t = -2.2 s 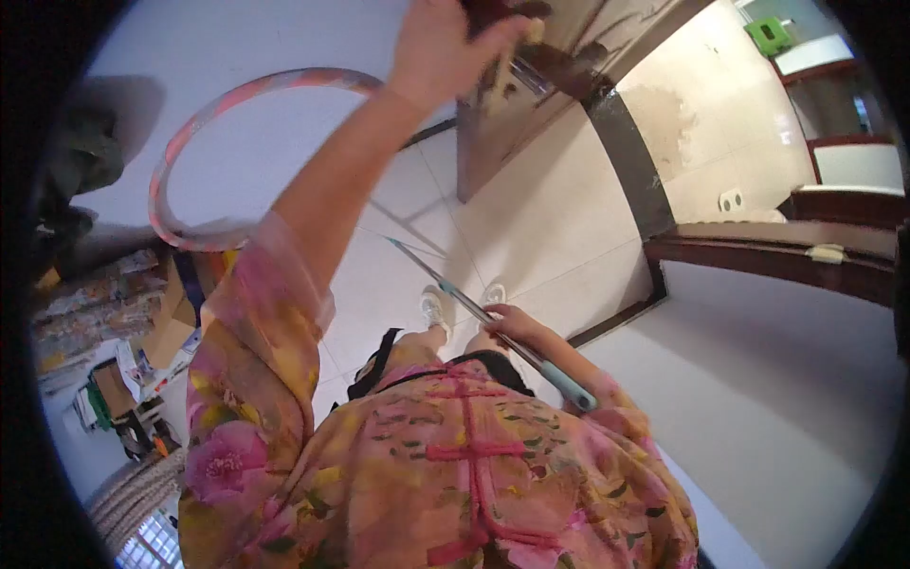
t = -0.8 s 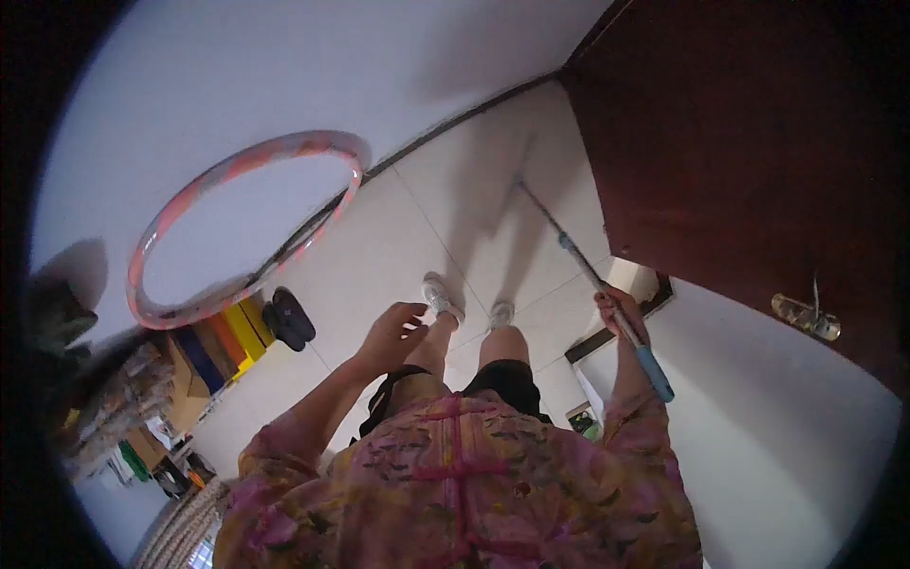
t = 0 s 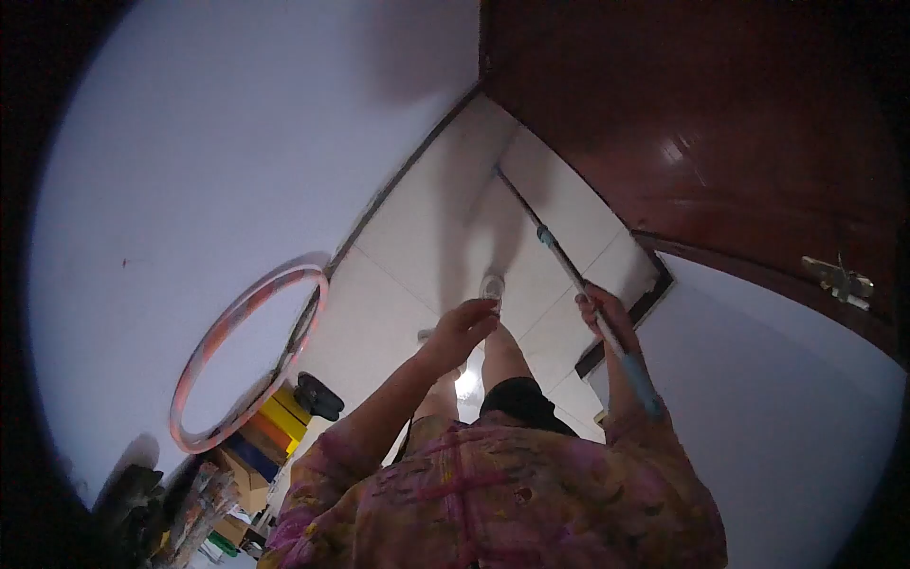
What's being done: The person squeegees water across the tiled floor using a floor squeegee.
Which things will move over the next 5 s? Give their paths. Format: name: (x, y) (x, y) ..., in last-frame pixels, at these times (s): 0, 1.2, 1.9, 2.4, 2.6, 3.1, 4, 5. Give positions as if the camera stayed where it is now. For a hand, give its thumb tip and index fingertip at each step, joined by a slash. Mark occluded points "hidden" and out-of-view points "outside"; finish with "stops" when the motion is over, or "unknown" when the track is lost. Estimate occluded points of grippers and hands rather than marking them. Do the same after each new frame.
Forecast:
floor squeegee with teal grip: (562, 259) (442, 409) (602, 394) (599, 427) (618, 424) (633, 405) (651, 455) (642, 407)
dark red wooden door: (682, 128) (682, 128) (682, 128) (682, 128) (682, 128) (760, 54) (718, 31) outside
left hand: (492, 322)/(495, 302) (350, 476)/(348, 465) (407, 481)/(406, 467) (650, 442)/(666, 421) (776, 397)/(800, 377) (825, 258)/(817, 233) (837, 375)/(856, 346) (531, 353)/(526, 337)
right hand: (589, 288)/(581, 285) (458, 428)/(454, 423) (606, 410)/(605, 407) (595, 455)/(597, 436) (605, 461)/(610, 448) (604, 463)/(608, 451) (633, 488)/(638, 474) (623, 451)/(618, 445)

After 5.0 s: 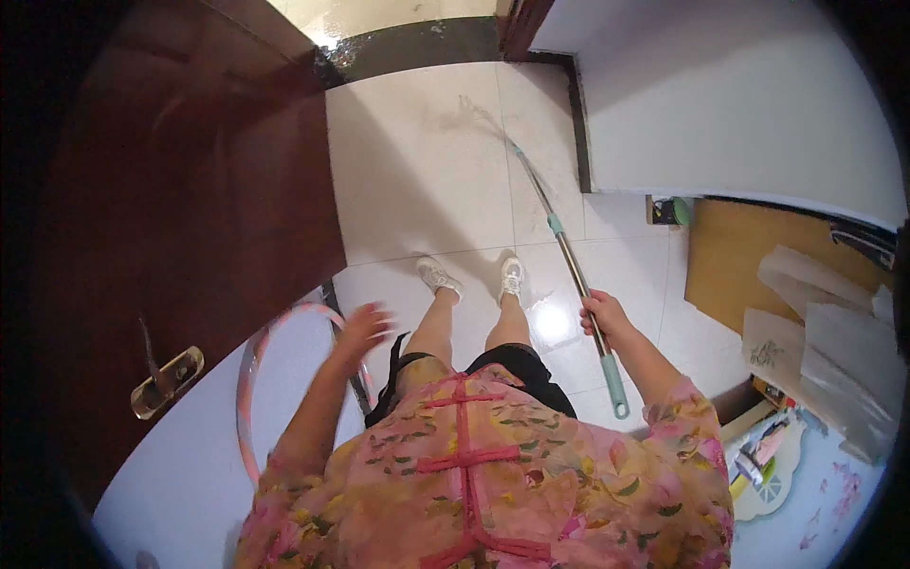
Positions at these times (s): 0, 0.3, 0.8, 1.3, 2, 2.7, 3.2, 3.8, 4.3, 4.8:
floor squeegee with teal grip: (564, 249) (560, 272) (477, 185) (426, 81) (349, 34) (339, 5) (373, 26) (348, 27) (327, 15) (309, 2)
left hand: (373, 323)/(375, 312) (553, 320)/(548, 348) (383, 224)/(386, 222) (349, 137)/(348, 131) (247, 23)/(265, 32) (259, 30)/(267, 38) (303, 60)/(318, 69) (298, 53)/(310, 66) (290, 44)/(298, 52) (270, 27)/(275, 33)
right hand: (585, 300)/(582, 297) (551, 291)/(545, 299) (444, 194)/(437, 197) (393, 103)/(387, 109) (329, 57)/(326, 62) (323, 34)/(318, 39) (353, 66)/(352, 70) (331, 55)/(331, 58) (318, 46)/(317, 48) (303, 40)/(303, 43)

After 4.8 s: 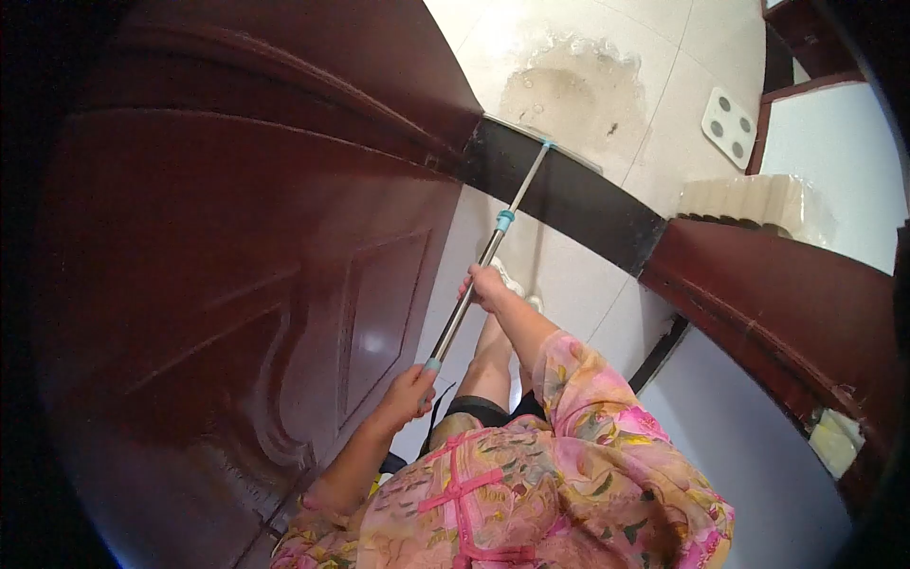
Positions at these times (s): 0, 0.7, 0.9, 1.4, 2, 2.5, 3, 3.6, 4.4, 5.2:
floor squeegee with teal grip: (495, 242) (522, 153) (587, 143) (586, 174) (587, 195) (592, 188) (628, 80) (651, 76) (733, 80) outside
left hand: (429, 379)/(431, 389) (465, 276)/(478, 289) (459, 284)/(476, 286) (510, 275)/(508, 274) (535, 249)/(525, 245) (480, 317)/(472, 307) (561, 282)/(544, 273) (613, 185)/(592, 180) (744, 55)/(755, 100) outside
right hand: (464, 279)/(461, 286) (515, 176)/(515, 184) (591, 178)/(591, 184) (611, 201)/(610, 207) (617, 211)/(604, 205) (617, 193)/(602, 187) (641, 77)/(628, 80) (666, 74)/(651, 78) (733, 88)/(733, 91) (511, 27)/(523, 33)

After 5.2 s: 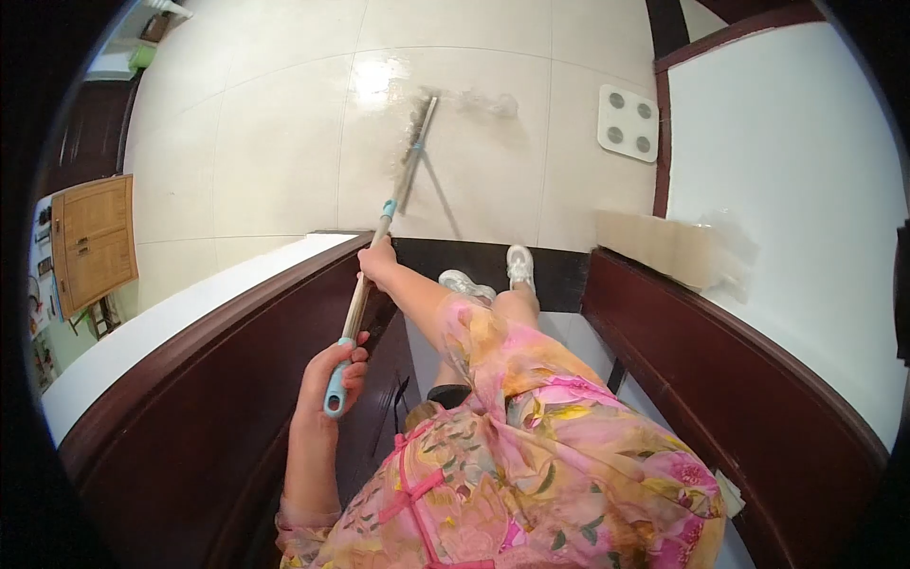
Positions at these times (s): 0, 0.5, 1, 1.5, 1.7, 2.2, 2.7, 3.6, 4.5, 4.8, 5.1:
floor squeegee with teal grip: (381, 230) (529, 191) (487, 133) (648, 172) (651, 162) (525, 82) (611, 23) outside outside outside outside
left hand: (347, 344)/(364, 339) (481, 297)/(497, 296) (511, 233)/(516, 229) (623, 185)/(613, 191) (643, 152)/(638, 164) (521, 100)/(518, 112) (554, 20)/(549, 37) outside outside outside outside
right hand: (367, 254)/(380, 243) (491, 220)/(507, 212) (452, 175)/(467, 163) (599, 178)/(596, 181) (616, 167)/(613, 171) (470, 103)/(469, 116) (556, 27)/(558, 46) unknown

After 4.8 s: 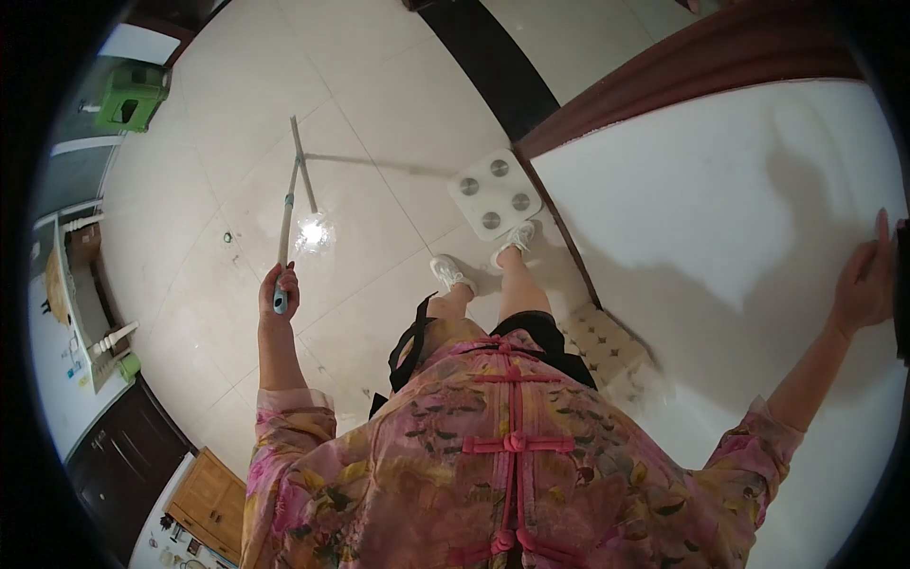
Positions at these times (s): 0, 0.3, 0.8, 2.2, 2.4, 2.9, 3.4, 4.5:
floor squeegee with teal grip: (287, 216) (281, 227) (324, 243) (415, 431) (473, 417) (490, 416) (531, 400) (461, 430)
left hand: (278, 264)/(290, 261) (280, 285)/(293, 281) (319, 293)/(333, 290) (407, 510)/(417, 508) (441, 498)/(452, 496) (469, 495)/(473, 497) (501, 473)/(507, 473) (439, 510)/(449, 506)
right hand: (879, 257)/(881, 235) (885, 249)/(886, 219) (876, 250)/(881, 225) (402, 438)/(409, 434) (453, 425)/(459, 421) (469, 425)/(468, 428) (509, 401)/(508, 405) (446, 440)/(449, 442)

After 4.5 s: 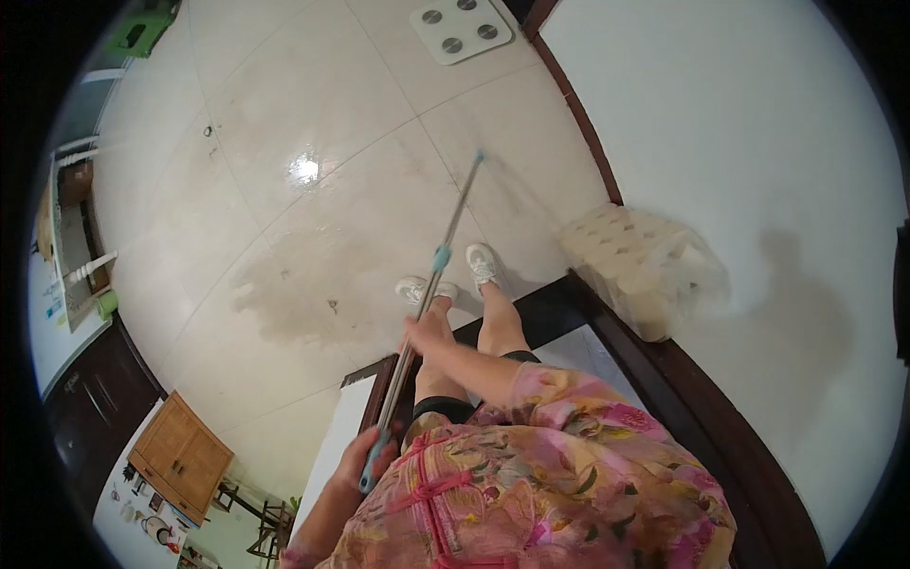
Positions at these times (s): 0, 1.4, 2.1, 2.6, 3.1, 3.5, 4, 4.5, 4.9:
floor squeegee with teal grip: (432, 283) (459, 268) (561, 208) (481, 260) (503, 266) (354, 331) (448, 333) (328, 330) (447, 320)
left hand: (377, 422)/(399, 420) (394, 390)/(418, 391) (517, 301)/(538, 308) (431, 399)/(453, 400) (444, 372)/(461, 378) (336, 451)/(353, 450) (385, 424)/(387, 430) (330, 449)/(339, 448) (380, 401)/(387, 398)
right hand: (409, 310)/(415, 319) (430, 298)/(438, 299) (519, 224)/(521, 234) (446, 283)/(457, 290) (475, 285)/(480, 290) (342, 351)/(351, 354) (430, 335)/(428, 343) (329, 351)/(334, 355) (446, 313)/(444, 320)

